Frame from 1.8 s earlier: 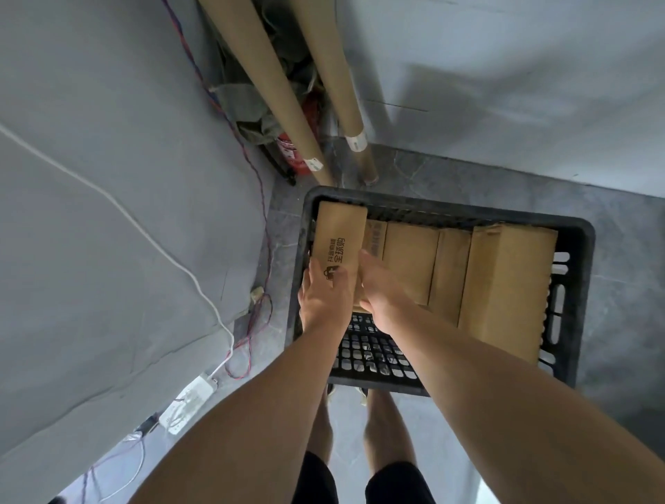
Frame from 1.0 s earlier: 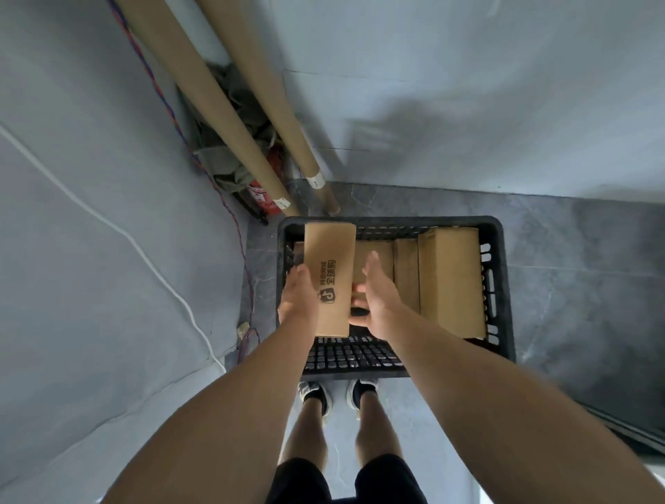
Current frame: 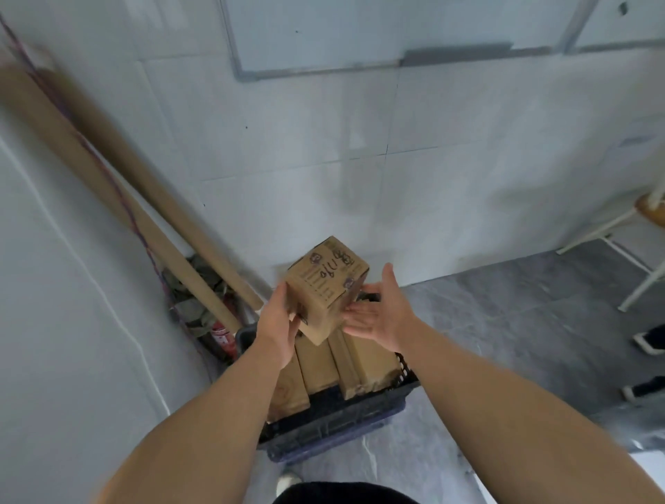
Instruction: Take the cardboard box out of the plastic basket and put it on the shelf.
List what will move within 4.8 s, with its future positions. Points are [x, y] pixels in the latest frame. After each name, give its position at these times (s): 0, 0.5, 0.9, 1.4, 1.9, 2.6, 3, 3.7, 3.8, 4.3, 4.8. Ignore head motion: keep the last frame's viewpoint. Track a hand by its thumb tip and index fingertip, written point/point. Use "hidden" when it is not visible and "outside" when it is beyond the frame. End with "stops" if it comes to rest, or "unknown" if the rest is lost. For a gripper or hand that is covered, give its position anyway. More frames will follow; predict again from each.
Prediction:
small printed cardboard box: [325, 288] [361, 290] [391, 276] [433, 351] outside hidden hidden hidden hidden hidden hidden
left hand: [288, 282]/[299, 281] [318, 283]/[336, 288] [346, 275]/[366, 277] [375, 342]/[380, 317] [474, 489]/[495, 484] unknown
right hand: [383, 265]/[354, 292] [397, 290]/[377, 294] [432, 300]/[422, 278] [488, 396]/[466, 373] outside unknown

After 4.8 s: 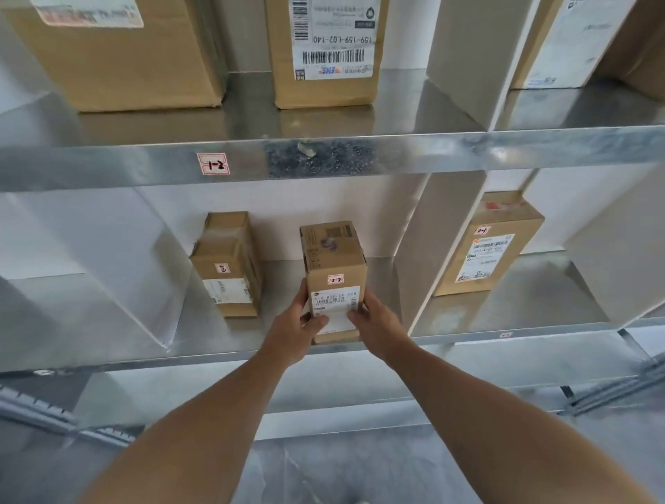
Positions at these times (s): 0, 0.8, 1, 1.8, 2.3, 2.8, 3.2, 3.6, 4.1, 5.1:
small printed cardboard box: [334, 279] [330, 253] [330, 251] [328, 248] [330, 254] [330, 254] [330, 254] [330, 254] [330, 254] hidden
left hand: [332, 316]/[320, 283] [322, 285]/[317, 265] [320, 282]/[315, 262] [328, 284]/[305, 252] [317, 290]/[285, 260] [290, 302]/[265, 273] [298, 322]/[271, 289] [283, 395]/[252, 350] outside unknown
right hand: [349, 307]/[345, 281] [348, 281]/[343, 257] [346, 277]/[343, 253] [338, 282]/[355, 249] [343, 292]/[366, 265] [339, 322]/[350, 285] [351, 356]/[360, 311] [371, 423]/[373, 369] outside/[130, 483] outside

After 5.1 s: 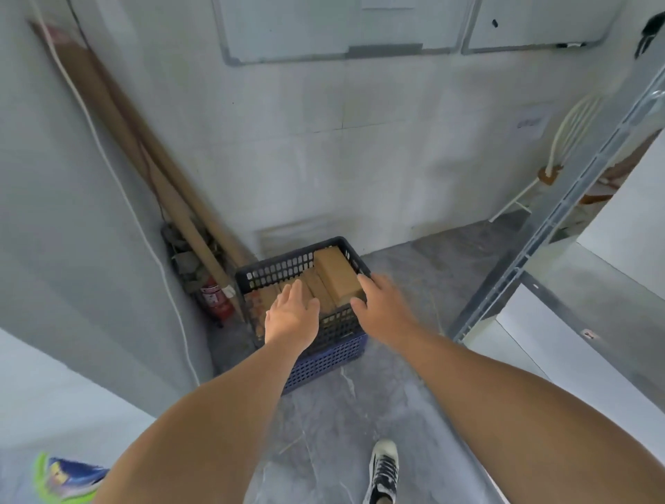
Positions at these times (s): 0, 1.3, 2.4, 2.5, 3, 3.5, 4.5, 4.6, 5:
cardboard box marked 7022: [338, 273] [338, 273] [332, 264] [328, 258] [324, 231] [335, 221] [345, 186] [356, 187] [443, 209]
left hand: [312, 296]/[296, 278] [317, 255]/[307, 263] [313, 249]/[322, 256] [310, 243]/[320, 253] [298, 210]/[315, 222] [314, 199]/[321, 205] [315, 208]/[320, 188] [322, 209]/[329, 189] [395, 222]/[414, 191]
right hand: [355, 297]/[361, 276] [341, 247]/[344, 253] [344, 245]/[345, 262] [345, 238]/[342, 257] [346, 218]/[336, 231] [346, 200]/[339, 210] [359, 199]/[363, 180] [367, 200]/[376, 183] [453, 233]/[468, 212]

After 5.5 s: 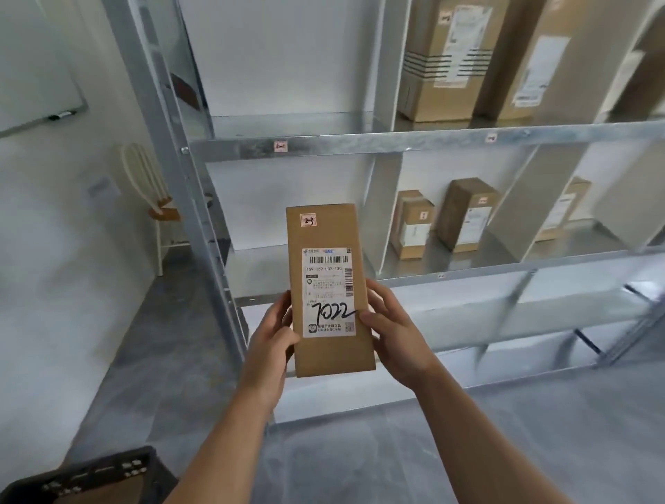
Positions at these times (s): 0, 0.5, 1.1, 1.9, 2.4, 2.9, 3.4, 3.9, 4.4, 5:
cardboard box marked 7022: [329, 290] [518, 269] [657, 261] [658, 202] [640, 196] [617, 196] [607, 198] [608, 195] [615, 190] [617, 194]
left hand: [303, 334]/[304, 290] [468, 305]/[478, 267] [605, 283]/[609, 259] [627, 225]/[627, 200] [612, 219]/[595, 203] [599, 223]/[582, 218] [589, 220]/[579, 220] [591, 219]/[574, 212] [598, 216]/[570, 213] [601, 228]/[584, 218]
right hand: [362, 312]/[357, 281] [534, 299]/[530, 270] outside/[664, 259] [664, 234]/[658, 215] [637, 218]/[635, 210] [617, 219]/[616, 210] [606, 216]/[603, 210] [608, 214]/[605, 205] [621, 209]/[625, 202] [624, 226]/[622, 215]

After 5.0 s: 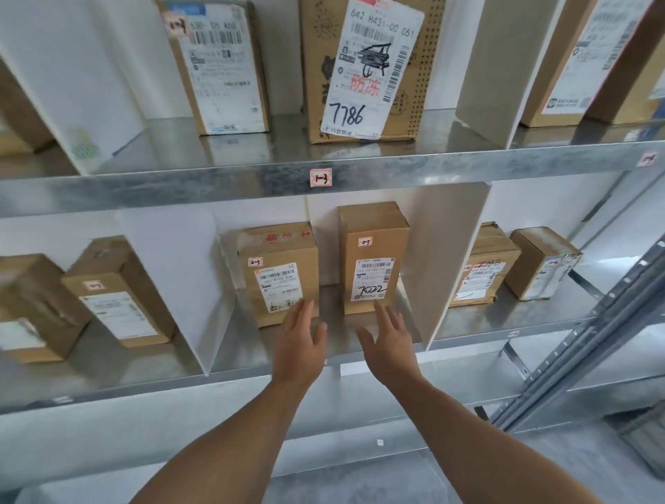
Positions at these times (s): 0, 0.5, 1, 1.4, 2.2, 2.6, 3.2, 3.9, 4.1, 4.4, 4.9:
left hand: [321, 324]/[310, 302] [155, 429]/[141, 389] outside outside unknown
right hand: [357, 322]/[374, 297] [198, 424]/[217, 371] outside outside unknown

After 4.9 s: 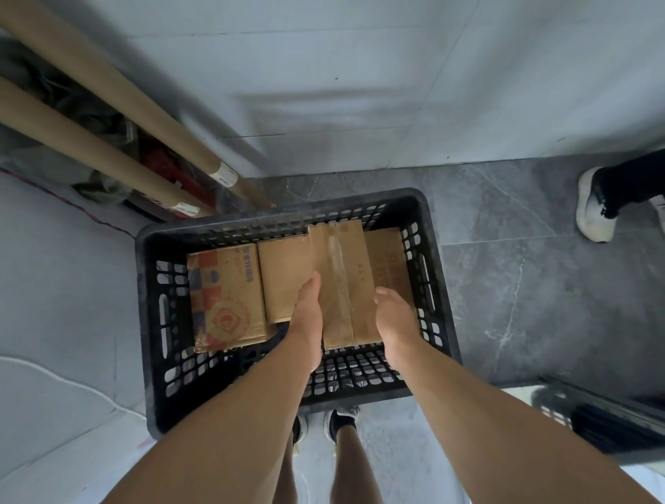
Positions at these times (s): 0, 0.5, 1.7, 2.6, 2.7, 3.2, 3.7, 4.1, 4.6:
taped cardboard box with yellow-marked label: [345, 284] [350, 294] [332, 207] hidden hidden hidden hidden hidden hidden
left hand: [315, 268]/[320, 278] [308, 279]/[329, 298] unknown
right hand: [384, 301]/[378, 288] [398, 307]/[377, 303] unknown

